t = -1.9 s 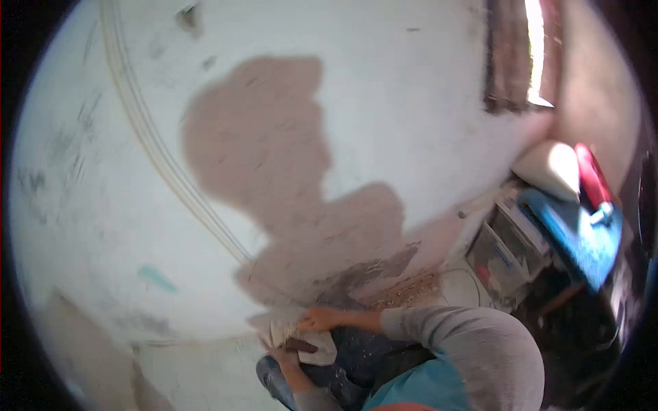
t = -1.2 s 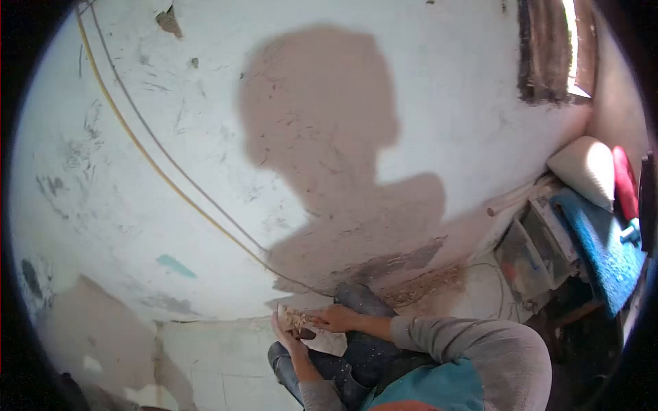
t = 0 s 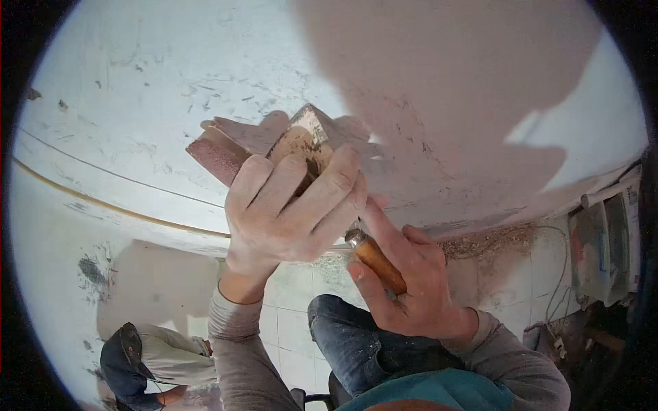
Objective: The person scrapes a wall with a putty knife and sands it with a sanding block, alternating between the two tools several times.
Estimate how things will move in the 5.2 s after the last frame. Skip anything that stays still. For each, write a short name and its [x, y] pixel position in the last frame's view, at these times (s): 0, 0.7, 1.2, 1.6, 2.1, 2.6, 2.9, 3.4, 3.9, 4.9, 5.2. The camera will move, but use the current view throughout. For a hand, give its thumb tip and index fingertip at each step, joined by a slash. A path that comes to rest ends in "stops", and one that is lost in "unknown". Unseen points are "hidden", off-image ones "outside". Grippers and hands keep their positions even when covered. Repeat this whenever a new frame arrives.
putty knife with wooden handle: [327, 190] [319, 173] [305, 190] [288, 208] [245, 194] [267, 208] [255, 195] [244, 192] [245, 208] [333, 272] [357, 274]
rolled brown sandpaper block: [226, 162] [221, 130] [199, 129] [179, 140] [158, 138] [171, 144] [159, 135] [151, 141] [157, 149] hidden hidden
left hand: [370, 189]/[340, 177] [361, 174]/[340, 161] [340, 175]/[308, 170] [309, 188]/[296, 173] [279, 199]/[259, 175] [290, 200]/[268, 175] [284, 193]/[259, 165] [278, 177]/[253, 157] [274, 188]/[247, 165] [340, 269]/[334, 270] [361, 272]/[360, 264]
right hand: [359, 268]/[363, 197] [350, 246]/[352, 181] [339, 248]/[332, 186] [328, 265]/[321, 204] [284, 256]/[275, 190] [299, 253]/[286, 190] [292, 249]/[279, 187] [281, 249]/[273, 187] [260, 253]/[252, 194] [494, 318]/[506, 320] [484, 320]/[497, 326]

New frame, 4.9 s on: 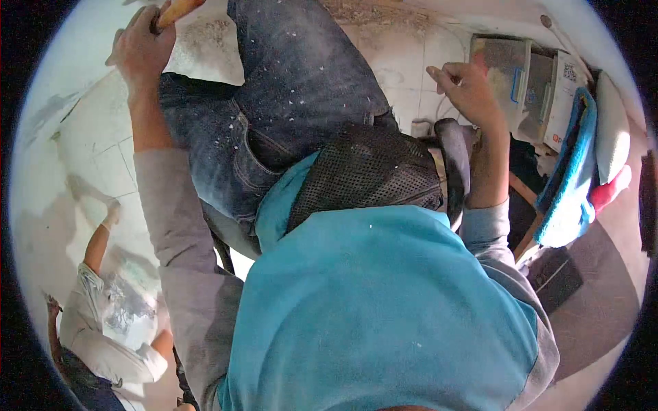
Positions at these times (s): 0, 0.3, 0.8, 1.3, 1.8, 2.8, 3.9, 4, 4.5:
putty knife with wooden handle: [154, 23] [195, 26] [118, 51] [160, 111] [191, 96] hidden [171, 39] [163, 36] [144, 16]
left hand: [167, 14]/[157, 18] [201, 22]/[199, 11] [138, 15]/[130, 29] [175, 99]/[166, 92] [211, 90]/[188, 85] [245, 102]/[234, 92] [221, 69]/[202, 56] [215, 53]/[196, 45] [195, 29]/outside
right hand: [431, 72]/[441, 82] [412, 74]/[425, 88] [400, 27]/[404, 28] [264, 148]/[263, 137] [261, 152]/[261, 142] [274, 162]/[268, 157] [171, 122]/[139, 58] [168, 97]/[157, 19] unknown

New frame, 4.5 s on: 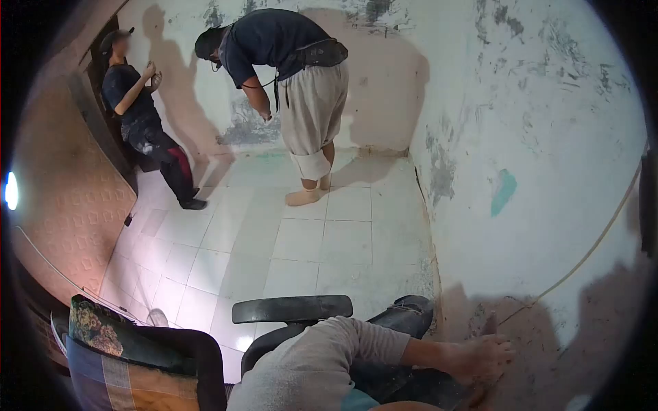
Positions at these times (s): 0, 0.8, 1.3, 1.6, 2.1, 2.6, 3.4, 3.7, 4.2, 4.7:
putty knife with wooden handle: [486, 365] [499, 368] [509, 370] [496, 364] [517, 355] [559, 360] [557, 398] [561, 400] [559, 402] [573, 399]
rolled brown sandpaper block: hidden [484, 334] [473, 338] [458, 341] [465, 316] [500, 344] [536, 403] hidden hidden hidden
left hand: [473, 383]/[491, 373] [478, 316]/[502, 341] [475, 352]/[486, 341] [467, 357]/[471, 347] [460, 311]/[464, 282] [500, 340]/[508, 298] [559, 398]/[558, 389] [570, 397]/[569, 397] [569, 402]/[566, 405] unknown
right hand: [491, 352]/[519, 336] [477, 376]/[498, 372] [487, 369]/[497, 365] [489, 356]/[498, 347] [486, 368]/[507, 360] [536, 383]/[563, 373] [529, 410]/[555, 410] outside outside unknown

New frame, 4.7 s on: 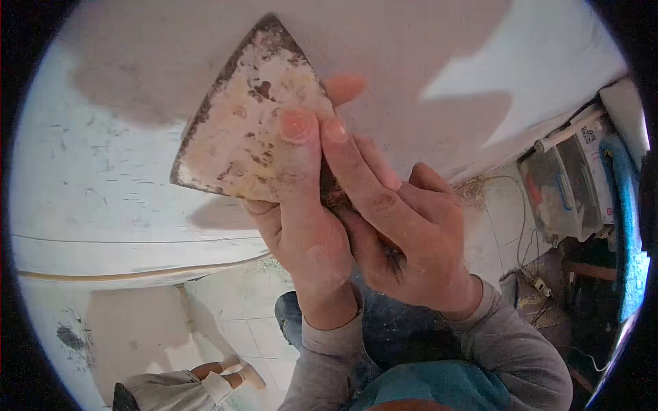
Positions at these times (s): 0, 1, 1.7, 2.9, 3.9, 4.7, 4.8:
putty knife with wooden handle: [296, 162] [320, 187] [312, 195] [317, 409] outside outside outside
left hand: [296, 127]/[310, 98] [312, 156]/[332, 134] [299, 152]/[337, 132] [284, 374]/[284, 363] outside/[294, 408] outside outside
right hand: [367, 223]/[343, 152] [362, 243]/[347, 171] [359, 245]/[338, 175] outside/[337, 397] outside outside outside

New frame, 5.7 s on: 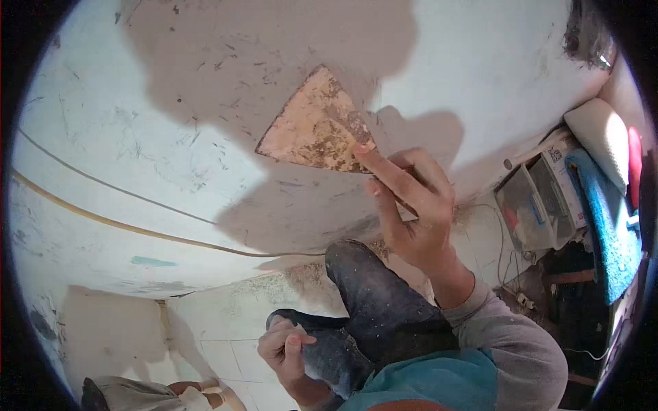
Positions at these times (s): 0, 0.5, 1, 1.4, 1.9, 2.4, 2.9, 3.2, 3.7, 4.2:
putty knife with wooden handle: [341, 146] [357, 148] [345, 142] [349, 148] [348, 142] [353, 148] [344, 129] [341, 127] [330, 110] [333, 293]
rolled brown sandpaper block: [293, 334] [318, 281] [354, 197] [362, 188] [362, 183] hidden hidden hidden hidden hidden
left hand: [300, 335]/[310, 337] [330, 291]/[329, 294] [338, 137]/[348, 126] [327, 126]/[351, 118] [326, 124]/[354, 122] [328, 123]/[360, 124] [321, 101]/[354, 109] [317, 106]/[352, 112] [314, 87]/[363, 102] [323, 295]/[329, 276]
right hand: [376, 184]/[366, 149] [384, 188]/[376, 145] [371, 195]/[369, 146] [381, 200]/[379, 150] [386, 196]/[381, 148] [379, 192]/[379, 139] [375, 185]/[373, 129] [383, 182]/[376, 128] [374, 173]/[366, 126] [367, 294]/[360, 265]

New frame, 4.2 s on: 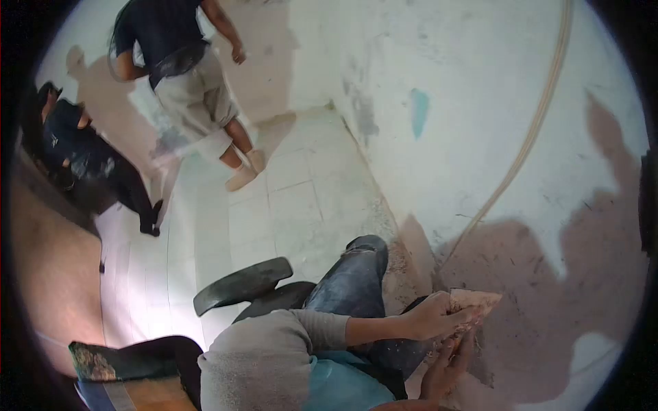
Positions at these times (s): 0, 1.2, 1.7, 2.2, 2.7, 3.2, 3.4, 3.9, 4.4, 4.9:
putty knife with wooden handle: [463, 313] [423, 286] [499, 323] [570, 338] [582, 317] [574, 314] [498, 304] [396, 317] [373, 330] [359, 331]
rolled brown sandpaper block: hidden [382, 327] [353, 285] [261, 214] [295, 243] [364, 306] [392, 307] hidden hidden hidden
left hand: [479, 310]/[484, 309] [378, 318]/[384, 311] [369, 268]/[369, 258] [264, 196]/[261, 202] [300, 223]/[298, 232] [378, 286]/[380, 279] [406, 287]/[414, 284] [405, 297]/[396, 299] [375, 309]/[375, 317] [361, 322]/[364, 328]
right hand: [458, 342]/[478, 329] [399, 311]/[412, 308] [480, 346]/[488, 330] [547, 359]/[572, 349] [559, 339]/[586, 329] [552, 339]/[580, 325] [489, 333]/[501, 310] [407, 340]/[397, 324] [392, 349]/[401, 321] [383, 352]/[395, 317]

